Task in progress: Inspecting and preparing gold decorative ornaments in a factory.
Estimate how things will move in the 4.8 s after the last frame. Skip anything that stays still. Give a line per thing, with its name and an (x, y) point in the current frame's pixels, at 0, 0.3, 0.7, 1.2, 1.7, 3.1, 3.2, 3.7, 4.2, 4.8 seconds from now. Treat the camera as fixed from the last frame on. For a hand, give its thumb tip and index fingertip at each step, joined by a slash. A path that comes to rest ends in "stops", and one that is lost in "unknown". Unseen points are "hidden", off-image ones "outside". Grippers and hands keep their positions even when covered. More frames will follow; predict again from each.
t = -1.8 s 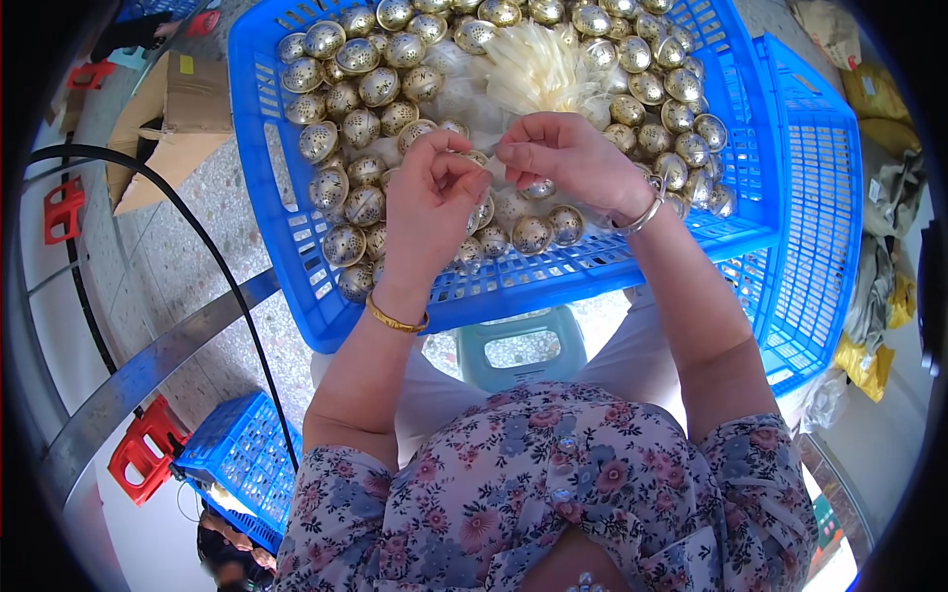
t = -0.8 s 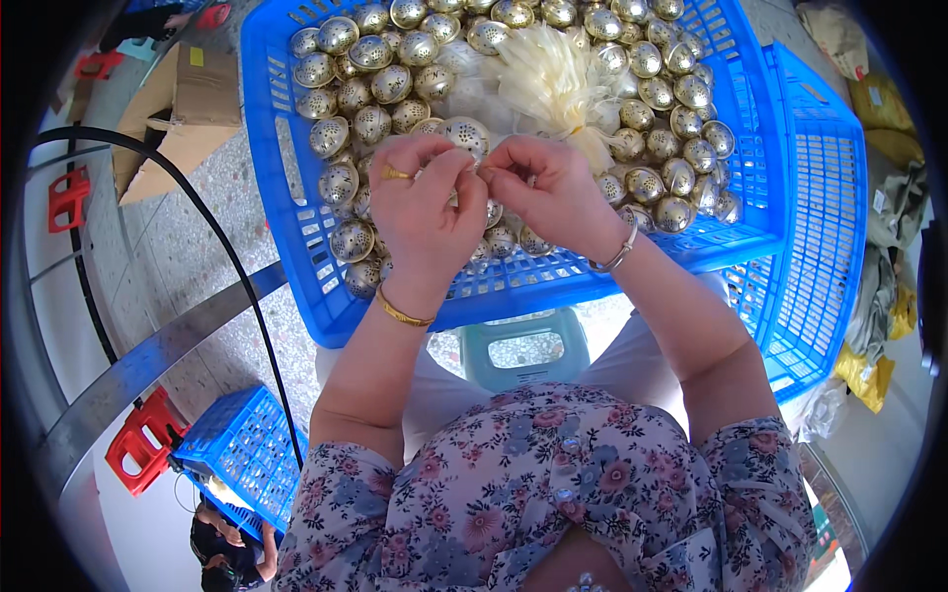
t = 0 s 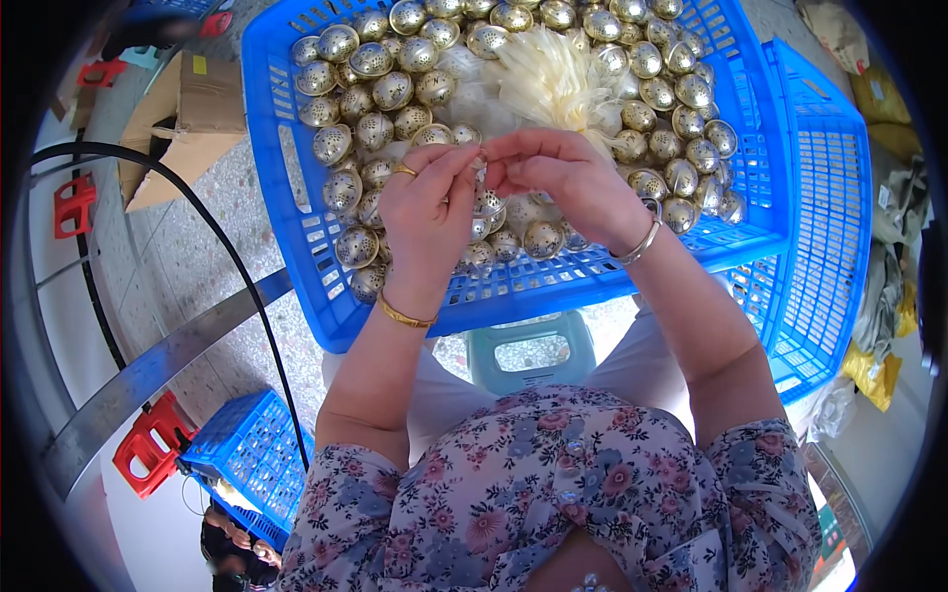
sheer cream ribbon: (480, 173) (472, 166) (476, 165) (491, 167) (481, 161) (495, 176) (498, 178) (514, 166) (517, 161) (517, 172)
left hand: (470, 167)/(475, 147) (461, 162)/(459, 151) (471, 169)/(466, 163) (476, 172)/(486, 169) (473, 163)/(484, 159) (494, 191)/(502, 182) (493, 193)/(502, 182) (494, 194)/(506, 159) (518, 193)/(515, 162) (511, 191)/(503, 179)
right hand: (511, 167)/(481, 157) (507, 188)/(467, 154) (502, 169)/(498, 162) (505, 172)/(504, 165) (505, 170)/(500, 158) (530, 192)/(492, 161) (529, 186)/(498, 153) (538, 166)/(529, 142) (539, 166)/(529, 140) (545, 173)/(543, 165)

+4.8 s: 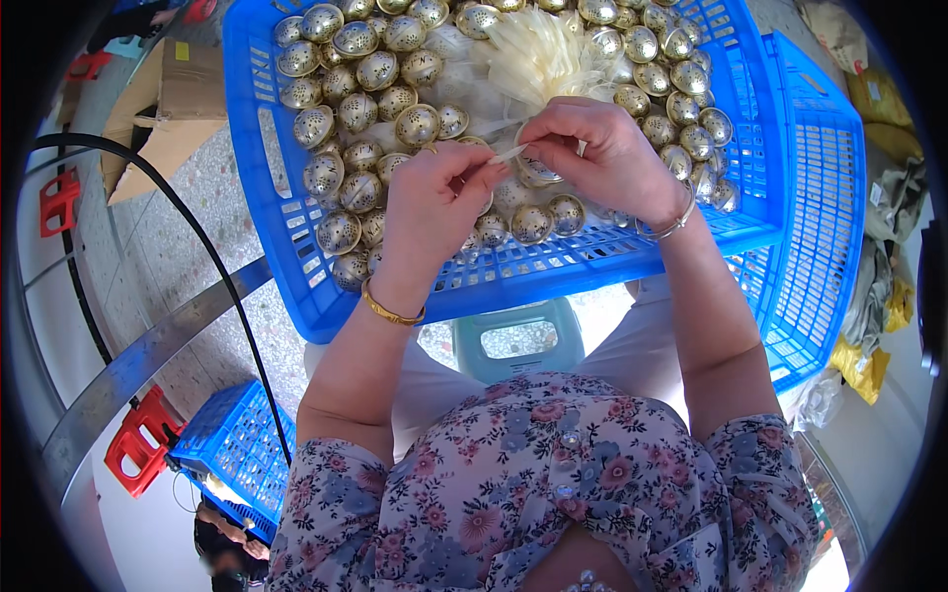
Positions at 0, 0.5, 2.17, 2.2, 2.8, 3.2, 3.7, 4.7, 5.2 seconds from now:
gold perforated ornament: hidden (553, 160) (837, 199) (837, 211) hidden hidden hidden hidden hidden
sheer cream ribbon: (507, 154) (515, 151) (847, 217) (848, 225) hidden hidden hidden hidden hidden
sheer cream ribbon: hidden hidden hidden hidden hidden hidden (510, 119) (565, 54) (635, 91)
bundle of cream ribbons: (541, 59) (541, 59) (541, 59) (541, 59) (541, 59) (541, 59) (541, 59) (554, 93) (551, 58)
left hand: (501, 174)/(492, 161) (508, 186)/(490, 171) (333, 115)/(343, 110) (339, 113)/(347, 108) (379, 112)/(384, 104) (380, 112)/(386, 104) (447, 126)/(459, 122) (559, 82)/(549, 64) (545, 162)/(530, 140)
right hand: (537, 154)/(534, 146) (546, 143)/(543, 138) (870, 218)/(863, 208) (865, 226)/(859, 217) (607, 110)/(595, 98) (504, 109)/(520, 104) (546, 92)/(545, 91) (569, 29)/(558, 28) (653, 35)/(641, 41)

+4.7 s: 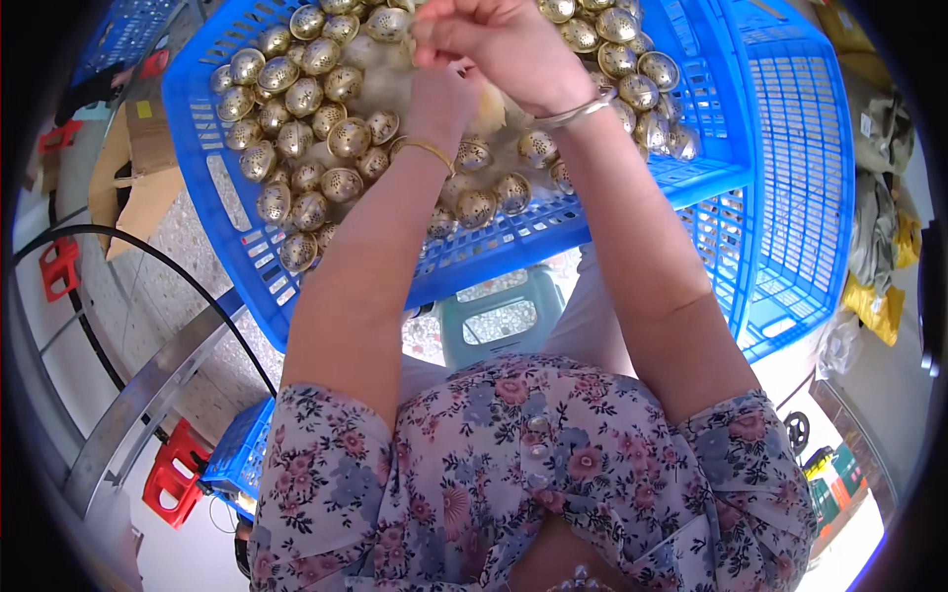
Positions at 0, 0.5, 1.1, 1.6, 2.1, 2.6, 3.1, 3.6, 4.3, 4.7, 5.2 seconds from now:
gold perforated ornament: (472, 154) (474, 145) (383, 162) (360, 174) (390, 218) (391, 222) (372, 197) (375, 198) (362, 185) (358, 185) (367, 175)
sheer cream ribbon: (430, 44) (506, 57) (443, 79) (403, 131) (397, 157) (398, 168) (406, 160) (403, 165) (396, 155) (384, 150) (375, 147)
bundle of cream ribbons: (471, 77) (459, 42) stops
left hand: (478, 63)/(466, 48) (482, 146)/(464, 127) (396, 177)/(382, 134) (383, 192)/(357, 142) (377, 169)/(412, 181) (388, 168)/(415, 178) (369, 182)/(381, 156) (382, 185)/(386, 156) (395, 172)/(385, 161) (385, 167)/(376, 156) (360, 158)/(363, 147)
right hand: (426, 19)/(415, 21) outside/(497, 4) (451, 63)/(439, 65) (410, 128)/(413, 134) (405, 156)/(411, 158) (409, 165)/(403, 158) (418, 159)/(422, 163) (417, 169)/(418, 172) (407, 160)/(412, 160) (397, 161)/(400, 159) (394, 142)/(389, 145)

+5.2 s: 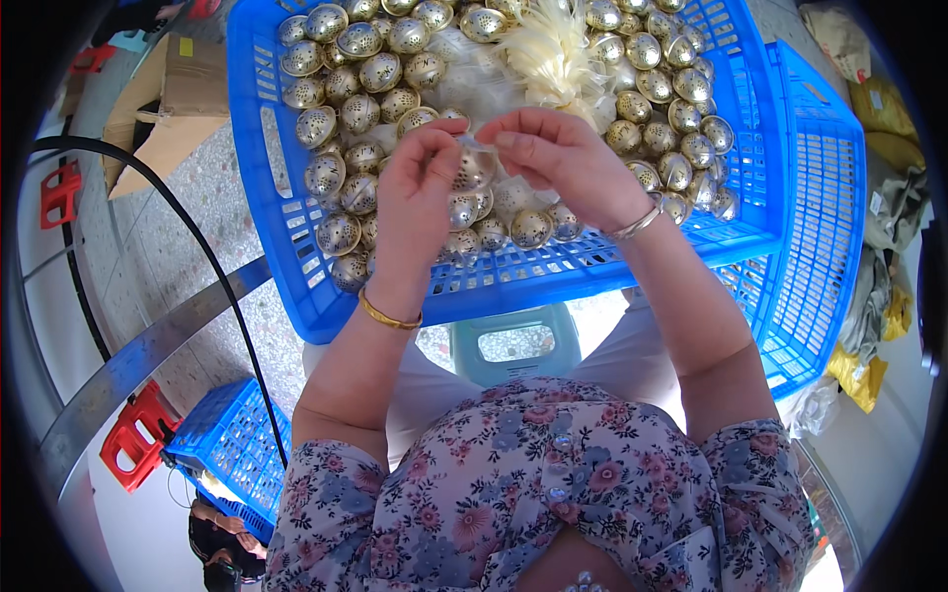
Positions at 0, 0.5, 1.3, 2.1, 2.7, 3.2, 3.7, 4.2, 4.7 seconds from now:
gold perforated ornament: (468, 169) (446, 163) (471, 177) (475, 205) (474, 204) (495, 214) (490, 209) (482, 200) (474, 202)
sheer cream ribbon: (474, 142) (527, 111) (563, 113) (486, 170) (477, 160) (491, 186) (485, 182) (492, 163) (489, 155)
left hand: (455, 149)/(459, 138) (426, 139)/(436, 130) (455, 162)/(458, 158) (474, 157)/(479, 160) (460, 159)/(441, 135) (475, 173)/(463, 147) (472, 174)/(458, 147) (484, 169)/(484, 152) (475, 165)/(485, 157)
right hand: (501, 143)/(488, 145) (618, 112)/(565, 82) (625, 87)/(600, 87) (505, 188)/(502, 186) (494, 169)/(485, 156) (501, 189)/(493, 179) (497, 194)/(486, 181) (509, 167)/(511, 159) (516, 151)/(499, 141)

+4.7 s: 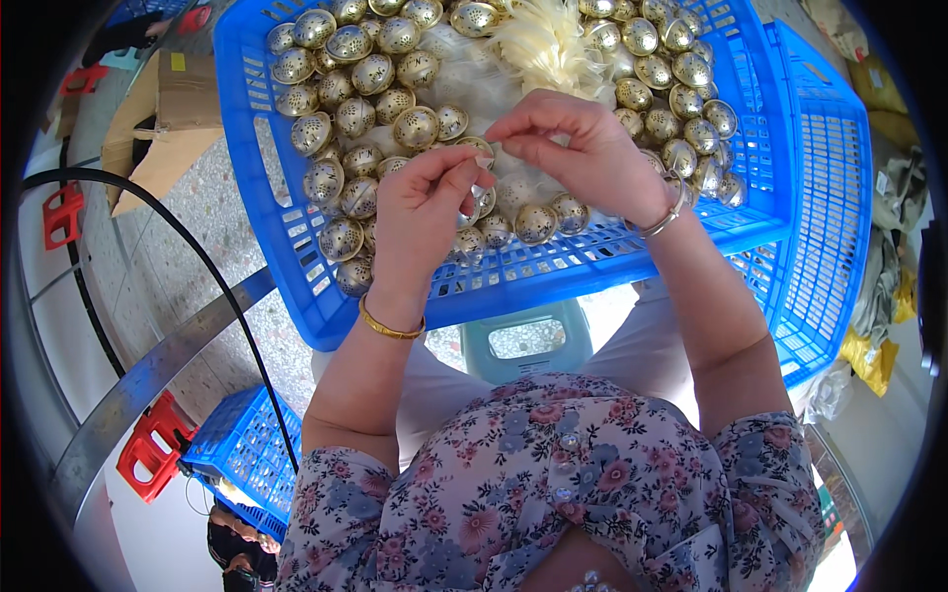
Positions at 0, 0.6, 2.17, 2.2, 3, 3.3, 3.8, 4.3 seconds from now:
gold perforated ornament: (474, 201) (489, 212) (477, 200) (478, 200) hidden hidden (452, 118) (476, 198)
sheer cream ribbon: (486, 152) (493, 155) (493, 171) (494, 171) (504, 171) (513, 155) (470, 175) (477, 171)
left hand: (473, 163)/(482, 154) (474, 160)/(487, 158) (483, 168)/(488, 165) (484, 169)/(488, 166) (495, 179)/(497, 171) (494, 179)/(496, 176) (451, 173)/(457, 156) (469, 166)/(469, 147)
right hand: (514, 146)/(496, 137) (515, 157)/(511, 144) (530, 165)/(500, 119) (530, 167)/(501, 124) (529, 167)/(527, 159) (531, 151)/(530, 149) (477, 197)/(477, 196) (495, 165)/(493, 171)

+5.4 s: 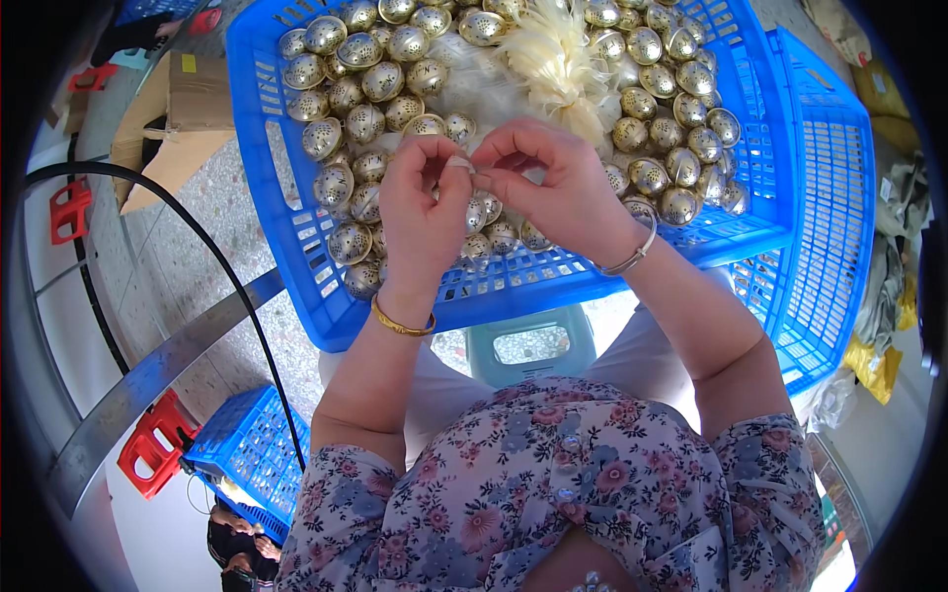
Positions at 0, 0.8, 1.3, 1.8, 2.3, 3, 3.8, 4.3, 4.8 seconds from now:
gold perforated ornament: (480, 207) (483, 207) (502, 205) (487, 197) (486, 199) (481, 201) stops
sheer cream ribbon: (462, 164) (481, 166) (482, 163) (485, 163) (492, 164) (495, 166) stops
left hand: (461, 163)/(457, 158) (480, 169)/(483, 159) (481, 167)/(486, 168) (483, 166)/(489, 168) (486, 176)/(492, 163) (483, 177)/(486, 160) (485, 181)/(469, 147) (490, 181)/(477, 152) (474, 177)/(469, 147)
right hand: (487, 182)/(482, 164) (505, 166)/(511, 158) (511, 169)/(509, 161) (513, 171)/(512, 161) (518, 165)/(520, 158) (521, 160)/(525, 154) (509, 193)/(482, 153) (517, 177)/(506, 167) (527, 169)/(515, 154)

